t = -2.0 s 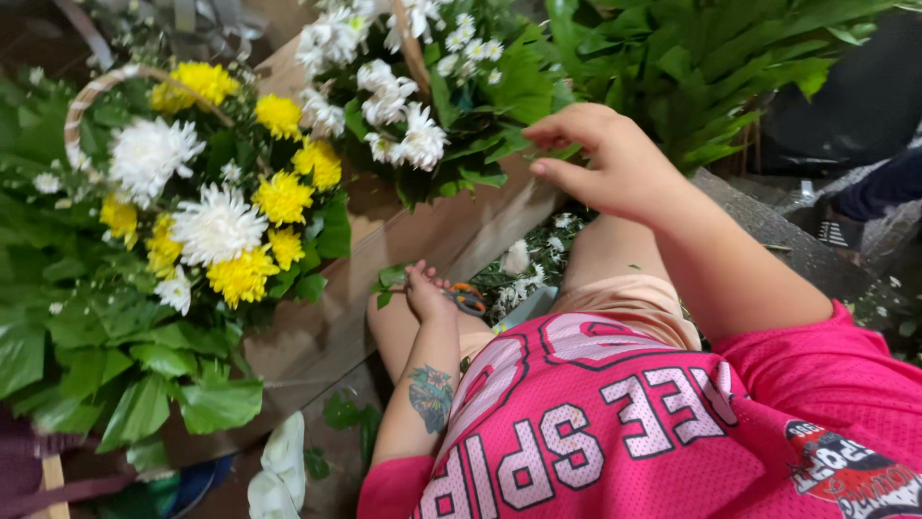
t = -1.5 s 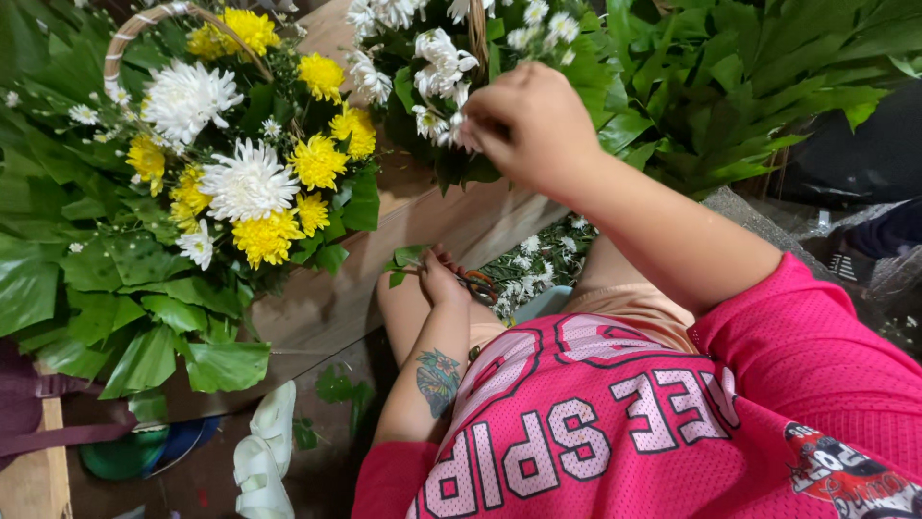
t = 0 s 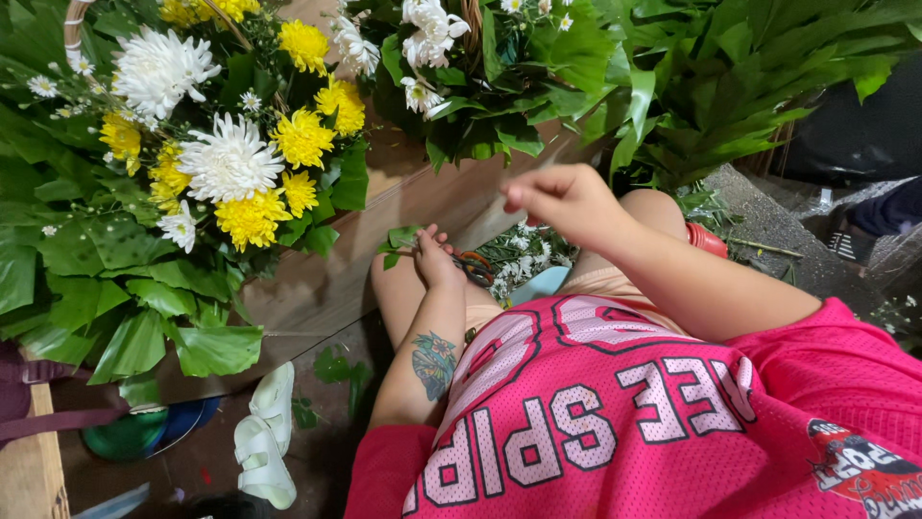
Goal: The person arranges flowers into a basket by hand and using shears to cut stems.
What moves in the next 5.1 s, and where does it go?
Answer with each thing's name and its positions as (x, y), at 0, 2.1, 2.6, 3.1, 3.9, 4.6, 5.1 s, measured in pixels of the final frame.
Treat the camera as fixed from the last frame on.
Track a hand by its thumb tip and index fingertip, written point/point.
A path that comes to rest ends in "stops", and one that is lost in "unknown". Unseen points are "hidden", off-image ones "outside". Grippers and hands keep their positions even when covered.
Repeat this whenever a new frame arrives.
sprig of small white daisies: (537, 9) hidden hidden outside hidden hidden hidden

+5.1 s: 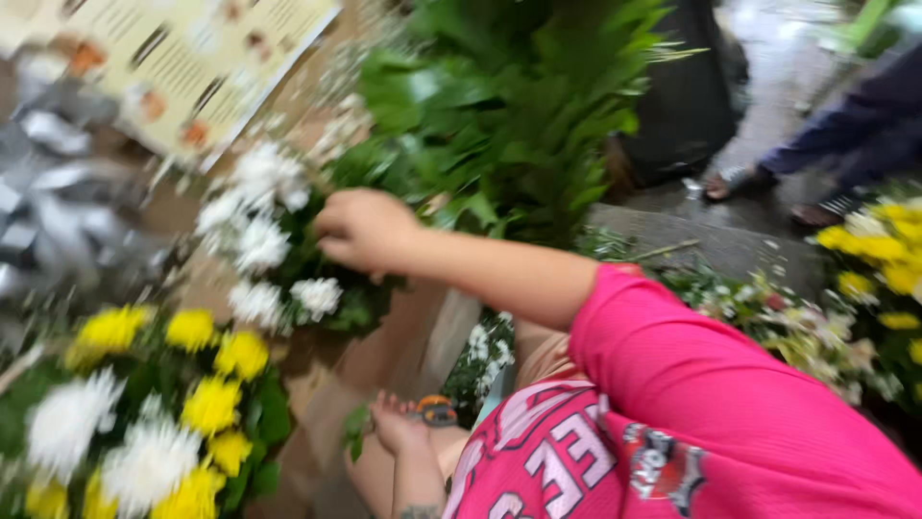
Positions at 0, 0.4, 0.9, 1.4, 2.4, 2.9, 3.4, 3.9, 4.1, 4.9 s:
ragged white chrysanthemum: (360, 243) (360, 243) (360, 243) (360, 243) (366, 252) (428, 316) hidden hidden hidden hidden
right hand: (325, 243)/(320, 237) (264, 103)/(255, 101) (410, 340)/(394, 319) (375, 254)/(362, 241) (365, 258)/(360, 250) (423, 326)/(413, 315) (357, 299)/(343, 279) (398, 337)/(386, 327) (384, 289)/(378, 279) (329, 250)/(325, 242)

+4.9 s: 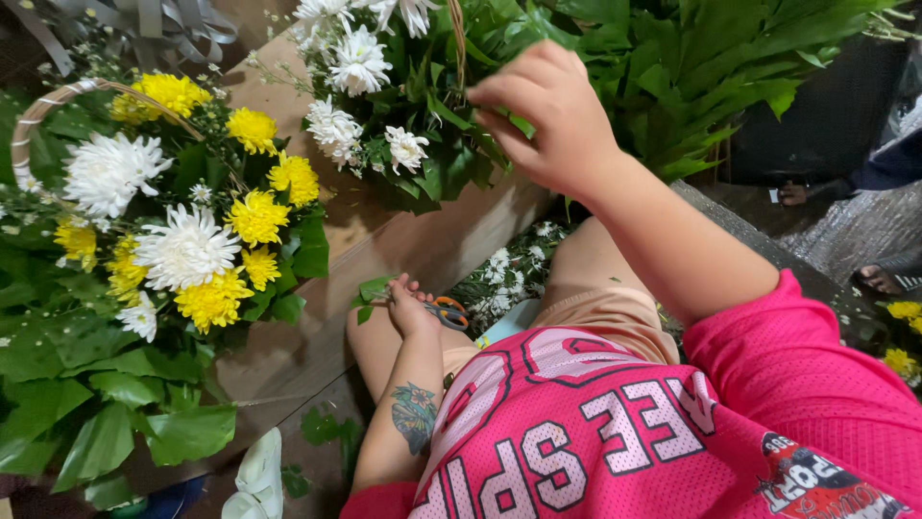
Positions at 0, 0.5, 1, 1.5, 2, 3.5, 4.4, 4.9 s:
white chrysanthemum with green center: (357, 61) (357, 61) (357, 61) (357, 61) (357, 61) (374, 72) stops
right hand: (475, 109)/(473, 97) (425, 73)/(425, 66) (417, 167)/(402, 121) (412, 148)/(402, 106) (420, 142)/(421, 133) (382, 100)/(418, 74) (487, 197)/(450, 162) (396, 82)/(396, 74)

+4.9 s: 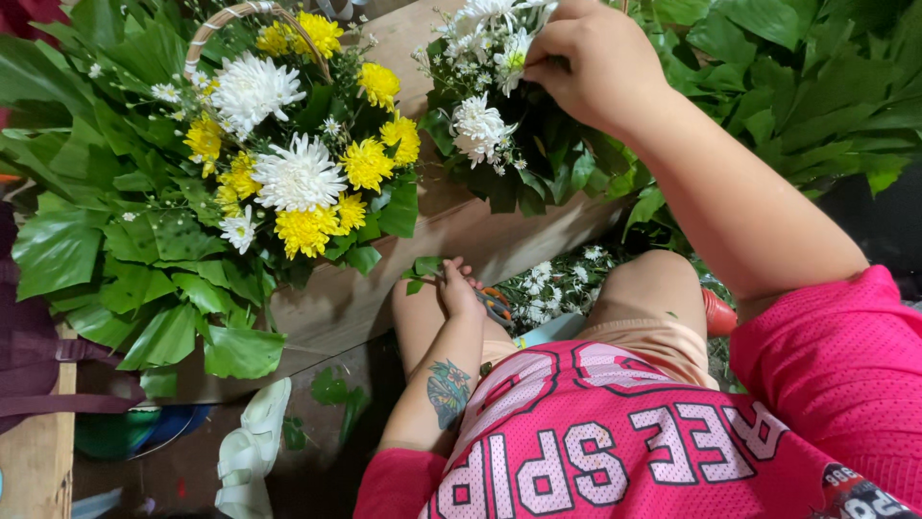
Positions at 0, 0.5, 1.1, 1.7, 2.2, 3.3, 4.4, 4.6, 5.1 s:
white chrysanthemum with green center: (514, 59) (566, 97) (639, 150) hidden hidden hidden hidden hidden hidden
white chrysanthemum: (480, 128) (480, 128) (480, 128) (480, 128) (480, 128) (480, 128) (450, 109) (548, 74) (697, 138)
white chrysanthemum: (473, 23) (473, 23) (473, 23) (473, 23) (489, 88) hidden hidden hidden hidden
left hand: (447, 262)/(462, 257) (446, 263)/(462, 258) (446, 264)/(461, 260) (447, 267)/(453, 263) (447, 264)/(460, 257) (446, 262)/(460, 259) (446, 262)/(460, 258) (447, 264)/(460, 259) (464, 255)/(474, 253)
right hand: (529, 69)/(531, 62) outside/(685, 22) (665, 155)/(662, 141) (470, 166)/(472, 90) (480, 101)/(492, 83) (550, 98)/(553, 79) (471, 87)/(480, 94) (576, 66)/(569, 66) (728, 143)/(698, 144)

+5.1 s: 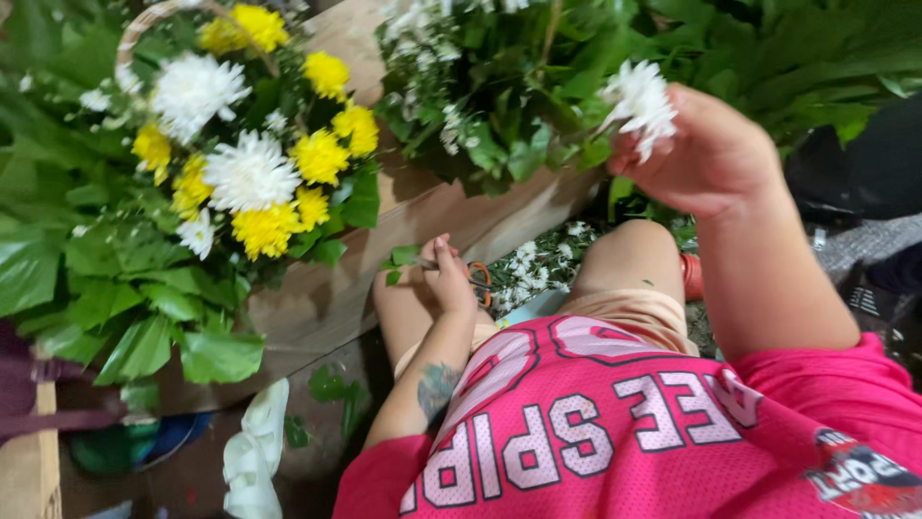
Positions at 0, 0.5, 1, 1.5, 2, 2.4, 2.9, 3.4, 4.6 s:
orange-handled scissors: (474, 278) (503, 261) (426, 197) (468, 242) (483, 274) (482, 278) (490, 286) (492, 289) (490, 182)
white chrysanthemum: (638, 104) (642, 143) (616, 199) (593, 221) (577, 236) hidden hidden hidden hidden
white chrysanthemum: hidden hidden hidden hidden hidden hidden outside hidden (582, 147)
left hand: (439, 243)/(449, 240) (499, 234)/(502, 222) (403, 134)/(406, 115) (438, 189)/(426, 190) (454, 238)/(462, 231) (469, 250)/(471, 237) (468, 252)/(469, 241) (468, 250)/(468, 243) (565, 199)/(567, 189)
right hand: (669, 105)/(640, 109) (656, 139)/(644, 159) (630, 186)/(621, 189) (608, 210)/(600, 207) (587, 231)/(582, 225) (559, 130)/(544, 108) (475, 11)/(494, 13) outside (625, 182)/(603, 193)

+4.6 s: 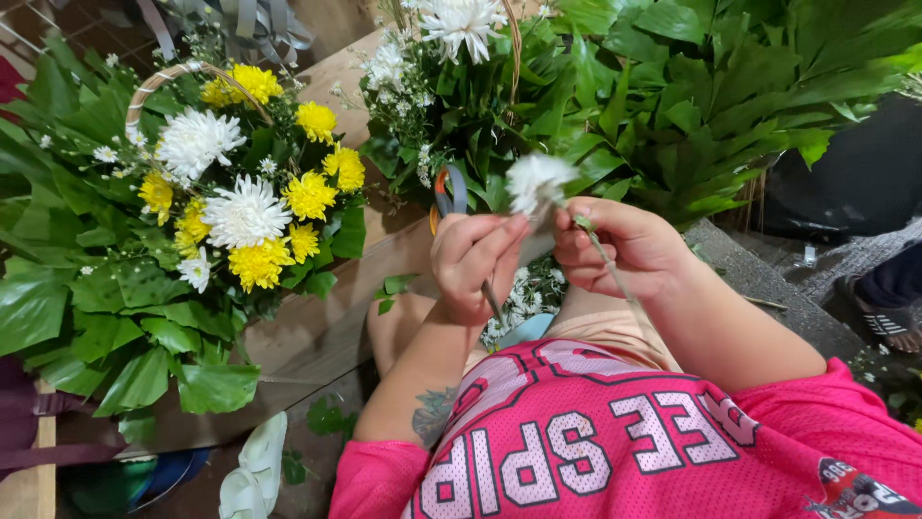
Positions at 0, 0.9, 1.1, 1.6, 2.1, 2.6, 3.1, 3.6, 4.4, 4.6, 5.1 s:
orange-handled scissors: (455, 216) (484, 226) (488, 219) (485, 222) (509, 259) (474, 278) (481, 319) (480, 315) (474, 315) (479, 272) (533, 224)
white chrysanthemum: (537, 183) (538, 206) (542, 211) (540, 207) (529, 219) hidden hidden hidden hidden hidden hidden
white chrysanthemum sprig: (386, 65) (386, 65) (386, 65) (386, 65) (386, 65) (386, 65) (384, 71) (390, 69) outside (611, 55) (594, 157)
left hand: (524, 230)/(523, 221) (534, 233)/(531, 213) (535, 239)/(536, 227) (538, 242)/(536, 229) (521, 210)/(520, 217) (465, 252)/(472, 257) (438, 276)/(458, 275) (437, 275)/(458, 274) (451, 268)/(463, 269) (458, 242)/(474, 240) (581, 207)/(574, 194)
right hand: (581, 212)/(561, 222) (555, 228)/(552, 223) (558, 230)/(556, 225) (549, 236)/(550, 239) (541, 234)/(539, 230) (548, 212)/(538, 189) (413, 60)/(389, 61) (415, 56)/(379, 53) outside (627, 94)/(639, 36) (611, 184)/(620, 129)

